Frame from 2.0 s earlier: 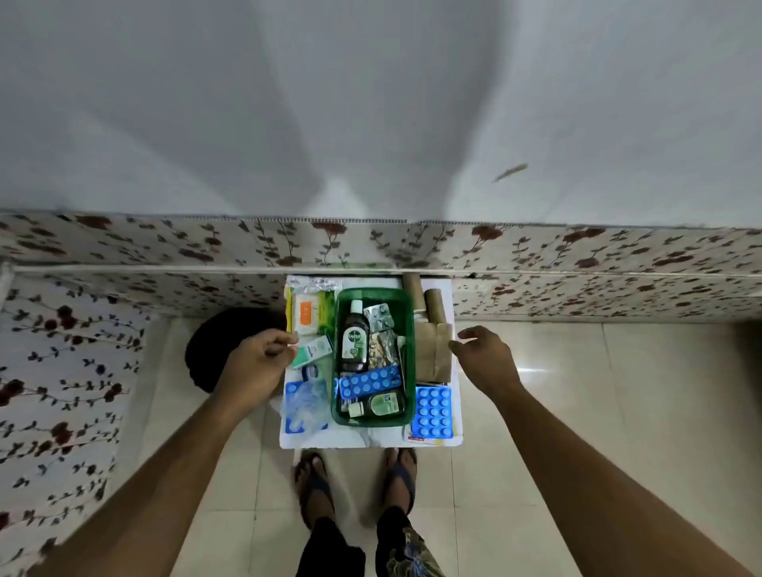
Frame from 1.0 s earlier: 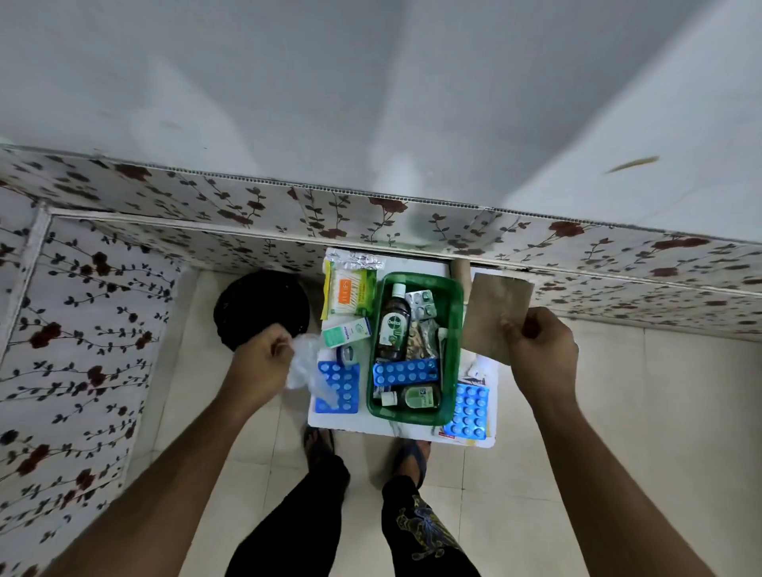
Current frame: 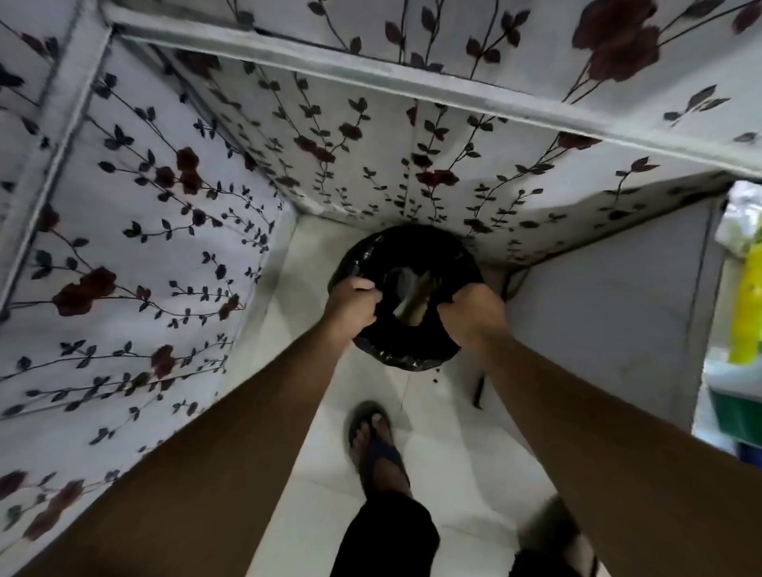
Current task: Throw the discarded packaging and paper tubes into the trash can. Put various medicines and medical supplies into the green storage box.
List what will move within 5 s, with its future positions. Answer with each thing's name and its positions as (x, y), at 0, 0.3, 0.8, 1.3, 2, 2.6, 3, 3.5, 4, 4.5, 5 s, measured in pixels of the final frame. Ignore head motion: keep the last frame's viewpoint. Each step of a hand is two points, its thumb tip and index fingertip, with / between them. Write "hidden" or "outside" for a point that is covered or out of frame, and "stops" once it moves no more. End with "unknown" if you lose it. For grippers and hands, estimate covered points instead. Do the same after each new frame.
small Vaseline jar: outside outside outside outside outside outside outside (759, 450) outside outside outside
left hand: (379, 294)/(378, 286) (379, 329)/(388, 326) outside outside outside outside outside outside outside outside outside
right hand: (442, 307)/(447, 315) (491, 340)/(484, 329) unknown

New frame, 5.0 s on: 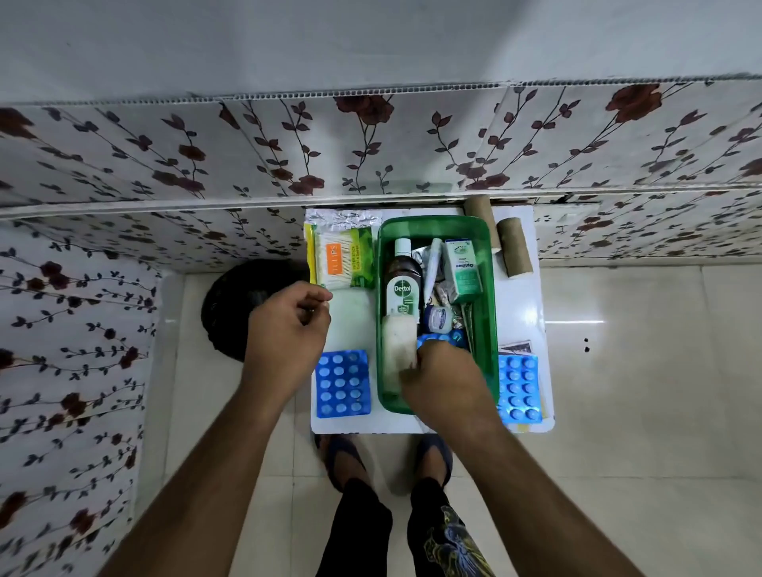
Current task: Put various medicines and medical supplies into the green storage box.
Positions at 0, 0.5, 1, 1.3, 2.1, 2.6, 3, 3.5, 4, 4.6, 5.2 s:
blue pill blister pack: (343, 383) (343, 383) (342, 389) (329, 370) (452, 273) (434, 256) stops
blue pill blister pack: (518, 388) (518, 388) (512, 390) (518, 390) (555, 345) (448, 353) (435, 356) (450, 376) stops
yellow-green cotton swab packet: (341, 257) (341, 257) (341, 257) (341, 257) (341, 257) (341, 257) (341, 257) (342, 259) (333, 263) (451, 357) (448, 360)
brown bandage roll: (514, 246) (514, 246) (514, 246) (514, 246) (514, 246) (514, 246) (514, 246) (515, 245) (513, 248) (551, 288) (518, 283)
left hand: (320, 305)/(332, 297) (329, 358)/(324, 339) (339, 377)/(321, 361) (308, 341)/(307, 332) (420, 241)/(421, 223) (328, 277)/(342, 263) (324, 300)/(338, 289) (324, 250)/(307, 249) (338, 255)/(321, 267) (434, 352)/(418, 314) (450, 344)/(431, 307)
right hand: (410, 375)/(421, 381) (427, 340)/(442, 343) (515, 372)/(536, 354) (515, 373)/(537, 358) (554, 329)/(566, 316) (448, 339)/(450, 312) (479, 381)/(468, 363) (513, 243)/(530, 240) (521, 226)/(516, 251) (558, 274)/(560, 272) (523, 285)/(533, 259)

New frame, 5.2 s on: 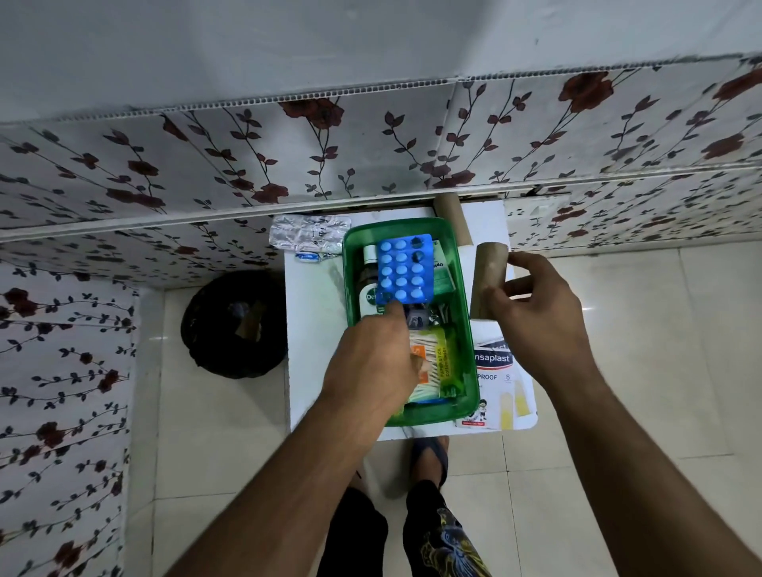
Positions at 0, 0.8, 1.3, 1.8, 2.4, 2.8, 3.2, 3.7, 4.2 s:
brown bandage roll: (488, 280) (364, 275) stops
brown bandage roll: (451, 217) (451, 217) (443, 211) (488, 246) (509, 263) (450, 268) (380, 272) (380, 279) (395, 281)
silver foil medicine strip: (310, 234) (310, 234) (306, 235) (376, 252) (438, 281) (427, 265) stops
left hand: (424, 346)/(403, 310) (281, 270)/(274, 270) (301, 226)/(286, 247) (347, 227)/(348, 217) (449, 308)/(430, 249) (314, 244)/(324, 228) (292, 282)/(304, 267) (300, 282)/(315, 267) (308, 282)/(323, 272)
right hand: (492, 282)/(502, 254) (414, 231)/(417, 227) (445, 206)/(458, 231) (490, 237)/(491, 241) (511, 259)/(512, 255) (454, 259)/(455, 258) (382, 254)/(398, 258) (390, 268)/(388, 256) (433, 297)/(441, 248)

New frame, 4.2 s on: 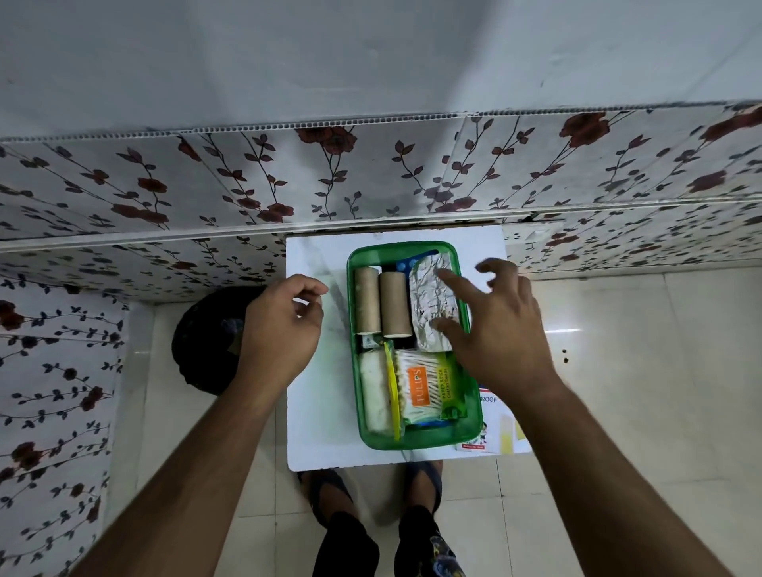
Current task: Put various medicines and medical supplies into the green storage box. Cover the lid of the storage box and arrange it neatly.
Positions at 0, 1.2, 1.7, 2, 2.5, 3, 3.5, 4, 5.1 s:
Hansaplast plaster packet: (492, 424) (511, 406) (405, 356) (412, 388) (403, 389) (403, 389) (403, 389) (403, 389) hidden
Hansaplast plaster packet: hidden hidden (513, 425) (503, 405) (503, 404) (390, 302) (389, 307) (387, 304) hidden
left hand: (313, 301)/(328, 292) (332, 308)/(348, 299) (405, 333)/(406, 295) (412, 370)/(408, 338) (360, 326)/(359, 307) (313, 319)/(322, 304) (311, 326)/(320, 315) (348, 352)/(357, 353) (430, 337)/(411, 345)
right hand: (437, 319)/(445, 271) (519, 387)/(532, 376) (438, 333)/(452, 312) (497, 378)/(513, 359) (515, 373)/(525, 368) (399, 282)/(414, 263) (428, 278)/(441, 261) (472, 349)/(471, 358) (465, 350)/(455, 343)

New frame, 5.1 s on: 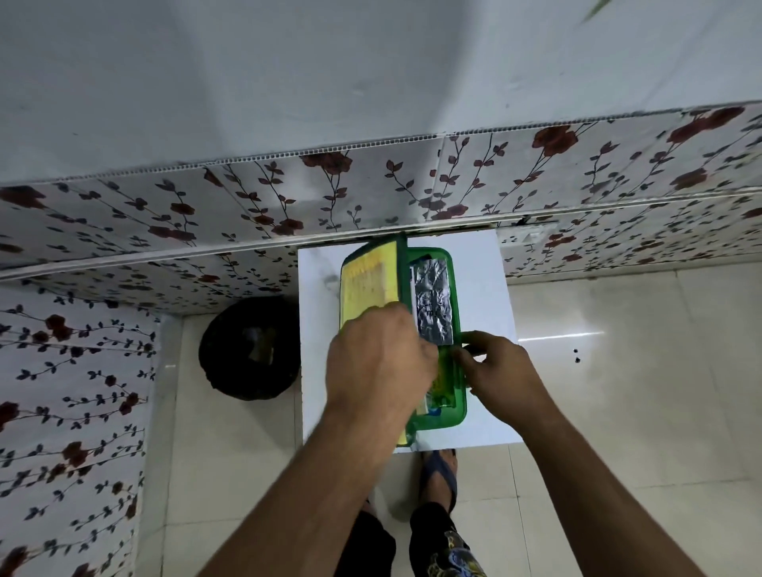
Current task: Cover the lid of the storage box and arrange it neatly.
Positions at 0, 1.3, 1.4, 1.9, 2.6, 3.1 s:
green lid with yellow label: (374, 321) (413, 337) stops
left hand: (421, 329)/(403, 336) (380, 305)/(355, 277) (382, 307)/(355, 278) (371, 242)/(384, 259) (381, 315)/(372, 305) (392, 397)/(379, 359)
right hand: (459, 343)/(452, 338) (450, 316)/(460, 303) (452, 318)/(457, 301) (450, 239)/(427, 260) (436, 325)/(444, 307) (437, 387)/(447, 347)

